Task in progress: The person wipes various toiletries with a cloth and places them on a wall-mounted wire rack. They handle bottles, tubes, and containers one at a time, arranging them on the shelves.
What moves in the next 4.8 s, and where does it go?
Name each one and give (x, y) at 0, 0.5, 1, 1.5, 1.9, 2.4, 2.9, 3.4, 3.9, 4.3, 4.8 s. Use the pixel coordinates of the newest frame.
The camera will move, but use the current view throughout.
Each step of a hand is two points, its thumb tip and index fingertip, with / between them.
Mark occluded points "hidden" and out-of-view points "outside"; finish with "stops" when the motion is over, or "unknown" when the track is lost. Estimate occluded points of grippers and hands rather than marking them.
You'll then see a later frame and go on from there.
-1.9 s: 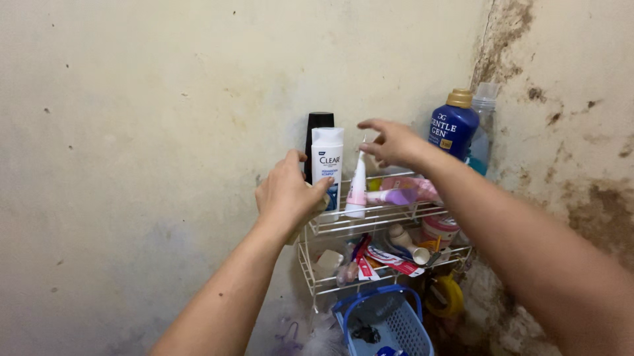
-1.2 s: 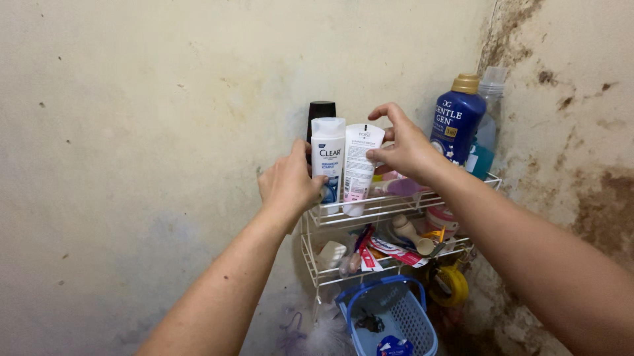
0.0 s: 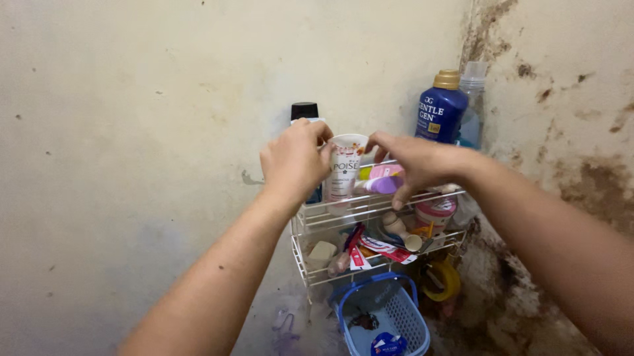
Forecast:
white Poise face wash tube: (344, 171) (338, 168) (341, 169) (343, 169) (352, 161) stops
small purple tube: (380, 185) (360, 162) (356, 161) hidden hidden hidden hidden hidden hidden hidden hidden
pink tube with yellow cap: (386, 172) (386, 172) (386, 172) (386, 172) (386, 172) (404, 179) (423, 169) (432, 134) (425, 117) (414, 126) (406, 135)
body scrub tube with dark pink cap: hidden hidden hidden (440, 184) (440, 184) (426, 184) (427, 167) (433, 156) (414, 152) (414, 154) (416, 149)
beige cloth: (281, 206) (284, 190) (287, 198) (294, 204) (295, 205) (312, 231) (397, 228) (390, 186) (385, 174) (393, 174) (396, 171)
left hand: (333, 146)/(327, 142) (320, 138)/(315, 137) (325, 145)/(318, 136) (321, 143)/(309, 126) (305, 159)/(295, 153) (331, 190)/(321, 181) (415, 201)/(389, 158) (405, 146)/(397, 144) (394, 132)/(385, 121) (390, 140)/(379, 126) (392, 144)/(375, 131)
right hand: (388, 197)/(363, 145) (358, 138)/(351, 130) (351, 139)/(327, 135) (373, 131)/(356, 121) (437, 210)/(402, 160) (422, 181)/(410, 170) (434, 144)/(419, 136) (440, 131)/(419, 104) (401, 120)/(394, 116) (386, 119)/(391, 115) (410, 118)/(397, 107)

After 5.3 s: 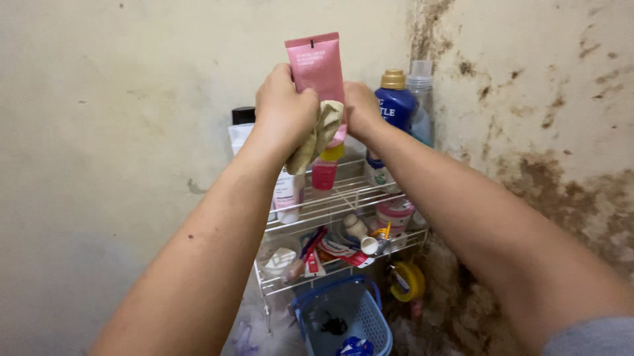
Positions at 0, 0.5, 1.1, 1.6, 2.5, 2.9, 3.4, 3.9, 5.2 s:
pink tube with yellow cap: (321, 84) (282, 80) (305, 83) (322, 145) (311, 160) (312, 159) (307, 167) stops
body scrub tube with dark pink cap: (325, 170) (305, 170) (298, 132) stops
beige cloth: (317, 135) (285, 131) (306, 125) (314, 148) (235, 220) (245, 258) (248, 352) outside outside
purple Biore refill pouch: hidden hidden hidden hidden hidden hidden hidden outside (365, 293)
left hand: (305, 89)/(300, 77) (269, 87)/(266, 73) (294, 86)/(290, 77) (313, 118)/(302, 110) (225, 173)/(218, 164) (235, 214)/(229, 206) (241, 299)/(239, 290) (238, 311)/(237, 303) outside
right hand: (321, 104)/(330, 104) (287, 116)/(290, 103) (324, 129)/(317, 112) (326, 142)/(320, 142) (321, 168)/(319, 156) (321, 167)/(325, 154) (385, 194)/(382, 186) (438, 294)/(433, 288) (383, 291)/(388, 289)

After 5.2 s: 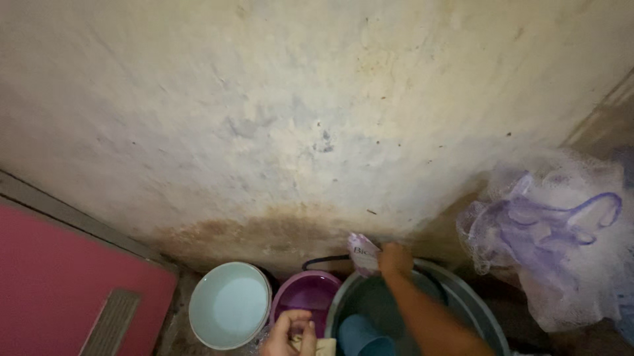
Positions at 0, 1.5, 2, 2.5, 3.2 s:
beige cloth: (319, 347) hidden hidden (351, 248) (378, 184)
purple Biore refill pouch: (364, 254) (412, 80) (381, 96) (379, 101) (379, 104)
right hand: (378, 252)/(382, 250) (447, 35)/(454, 42) (400, 54)/(410, 54) (394, 73)/(411, 71) (417, 101)/(418, 104)

